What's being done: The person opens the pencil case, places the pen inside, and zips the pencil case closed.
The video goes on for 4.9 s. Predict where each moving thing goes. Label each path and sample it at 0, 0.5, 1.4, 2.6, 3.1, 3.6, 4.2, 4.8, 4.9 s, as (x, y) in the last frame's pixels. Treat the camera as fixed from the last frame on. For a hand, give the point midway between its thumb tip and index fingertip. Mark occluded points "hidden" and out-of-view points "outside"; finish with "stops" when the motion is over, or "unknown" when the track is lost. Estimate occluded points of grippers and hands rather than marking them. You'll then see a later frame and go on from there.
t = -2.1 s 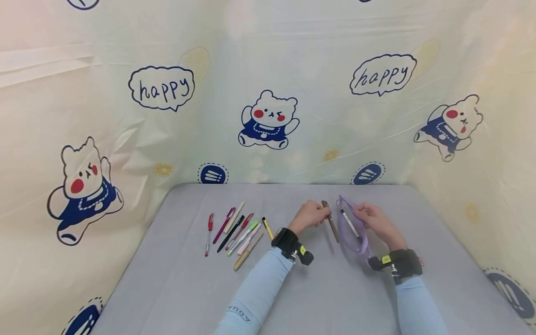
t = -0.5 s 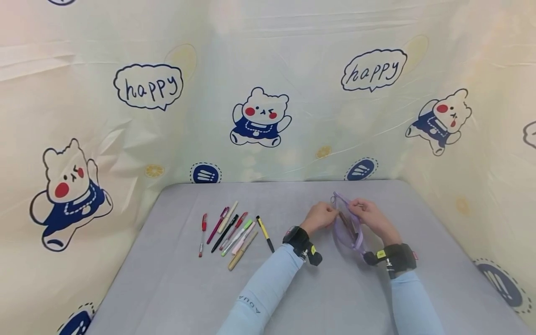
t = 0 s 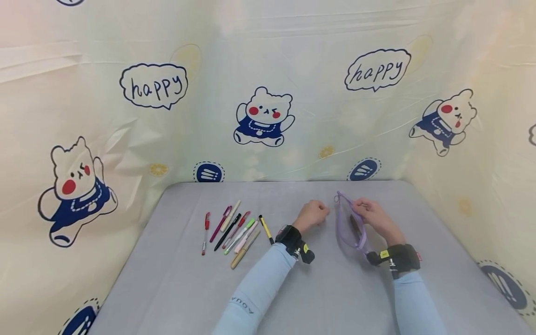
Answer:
left hand: (320, 214) (313, 210) (290, 211) (267, 217) (262, 225) (259, 232) (259, 231) (261, 224) (262, 224)

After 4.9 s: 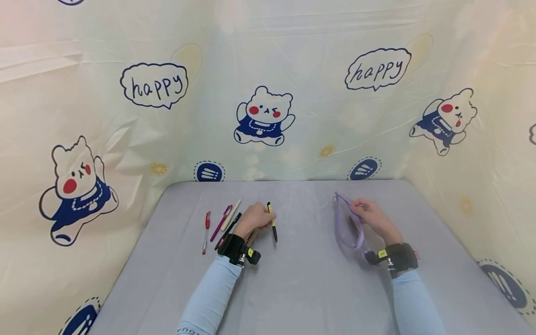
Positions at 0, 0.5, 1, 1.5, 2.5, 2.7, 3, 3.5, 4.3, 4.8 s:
yellow and black pen: (272, 221) (285, 217) (302, 216) (317, 216) (340, 219) (341, 220) (345, 220) stops
left hand: (263, 223) (276, 216) (292, 215) (309, 216) (330, 220) (332, 220) (334, 219) (333, 218) (303, 211) (288, 215)

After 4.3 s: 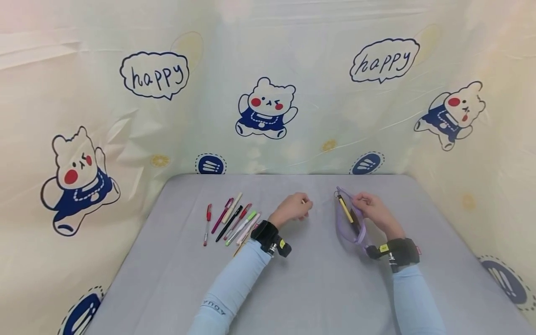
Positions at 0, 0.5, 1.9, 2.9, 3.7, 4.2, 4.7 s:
beige pen: (241, 248) (241, 248) (241, 248) (258, 237) (285, 225) (304, 216) (321, 215)
left hand: (304, 206) (290, 209) (246, 234) (250, 229) (276, 216) (296, 208) (313, 207)

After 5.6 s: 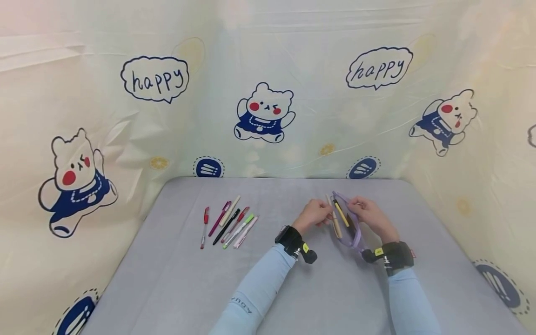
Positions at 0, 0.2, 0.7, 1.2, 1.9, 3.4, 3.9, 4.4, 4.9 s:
beige pen: (335, 219) (336, 219) (341, 223) (343, 222) stops
left hand: (325, 212) (327, 212) (331, 218) (328, 217) (330, 214) (277, 205) (255, 212) (247, 221) (242, 230)

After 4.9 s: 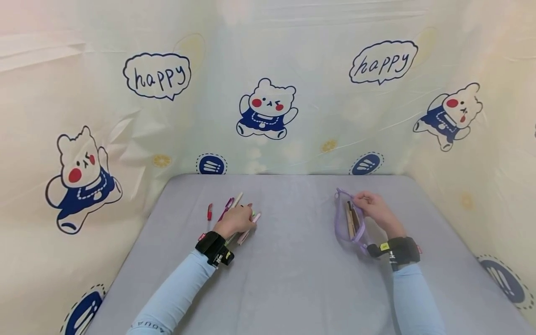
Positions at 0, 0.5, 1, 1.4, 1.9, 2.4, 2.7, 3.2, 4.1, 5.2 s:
pale pink pen: (249, 230) (251, 228) (260, 224) (273, 218) (295, 216) (315, 214) (327, 215) (342, 217) (346, 223) (346, 223)
left hand: (245, 227) (245, 228) (254, 224) (265, 217) (287, 216) (308, 214) (320, 215) (334, 218) (320, 209) (280, 205)

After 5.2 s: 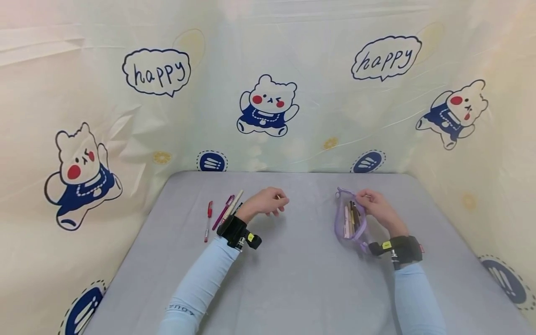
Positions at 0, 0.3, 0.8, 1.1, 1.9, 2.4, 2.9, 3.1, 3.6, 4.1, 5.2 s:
white pen with green cap: (243, 226) (243, 226) (243, 226) (243, 226) (244, 227) (261, 221) (275, 213) (282, 211) (302, 209) (319, 212) (337, 214)
left hand: (280, 203) (270, 204) (245, 209) (241, 219) (241, 222) (252, 215) (265, 206) (273, 204) (293, 202) (310, 207) (333, 213)

